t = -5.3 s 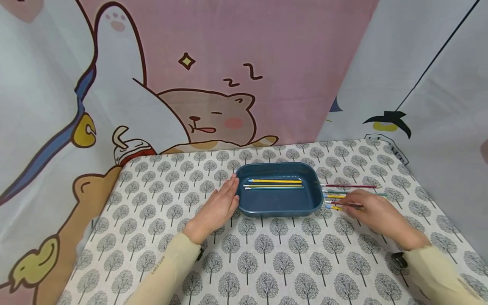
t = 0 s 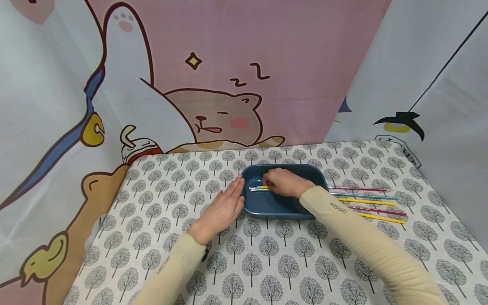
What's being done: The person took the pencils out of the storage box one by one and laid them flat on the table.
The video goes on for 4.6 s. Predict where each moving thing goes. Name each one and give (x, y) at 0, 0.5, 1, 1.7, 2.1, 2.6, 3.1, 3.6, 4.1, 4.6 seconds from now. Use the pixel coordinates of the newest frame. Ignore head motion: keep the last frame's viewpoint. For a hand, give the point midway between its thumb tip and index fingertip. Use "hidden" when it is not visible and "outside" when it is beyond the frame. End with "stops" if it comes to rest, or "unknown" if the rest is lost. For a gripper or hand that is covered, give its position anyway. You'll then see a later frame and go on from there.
yellow pencil with blue eraser: (282, 187) (282, 184) (283, 178) (293, 176) (306, 180) (323, 188) (345, 197) (364, 208) (365, 216) (367, 218)
right hand: (273, 188) (271, 183) (270, 176) (281, 173) (294, 177) (312, 184) (333, 193) (349, 205) (356, 212) (357, 215)

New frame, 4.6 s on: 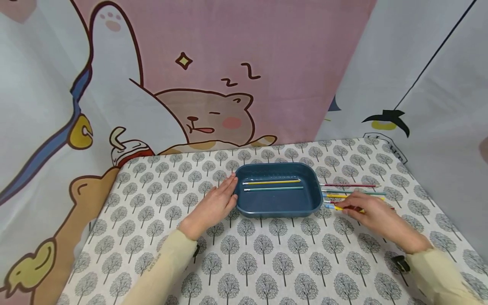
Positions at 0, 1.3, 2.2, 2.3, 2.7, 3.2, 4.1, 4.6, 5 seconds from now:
right hand: (348, 211) (344, 215) (343, 216) (343, 216) (343, 216) (347, 214) (331, 193) (304, 183) (286, 174)

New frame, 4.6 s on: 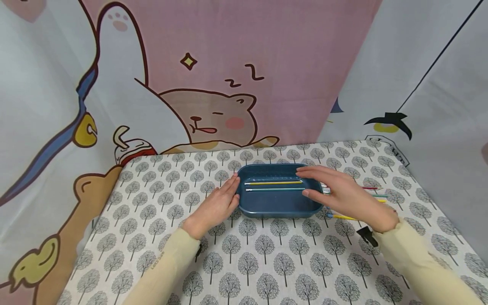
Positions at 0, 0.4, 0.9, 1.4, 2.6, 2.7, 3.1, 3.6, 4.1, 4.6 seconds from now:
right hand: (306, 184) (288, 175) (272, 173) (262, 175) (262, 188) stops

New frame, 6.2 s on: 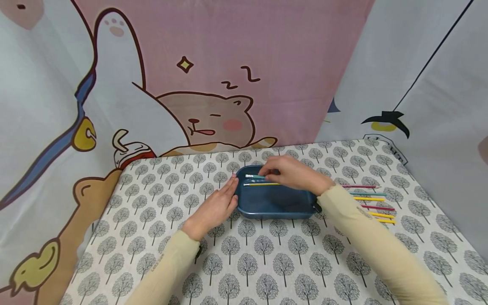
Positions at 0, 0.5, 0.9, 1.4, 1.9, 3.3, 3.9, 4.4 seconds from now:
teal pencil with white eraser: (275, 180) (283, 179) (295, 178) (313, 182) (333, 189) (363, 214) (362, 220) (360, 223)
right hand: (267, 179) (275, 178) (289, 177) (309, 180) (328, 188) (355, 214) (355, 220) (352, 222)

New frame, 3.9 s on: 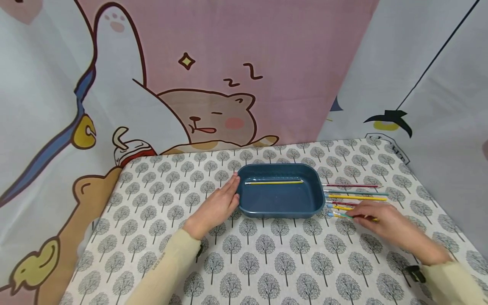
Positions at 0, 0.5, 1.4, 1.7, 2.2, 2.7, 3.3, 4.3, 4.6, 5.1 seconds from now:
right hand: (358, 220) (354, 222) (354, 223) (352, 224) (353, 224) (353, 224) (344, 208) (296, 181) (283, 174) (266, 171)

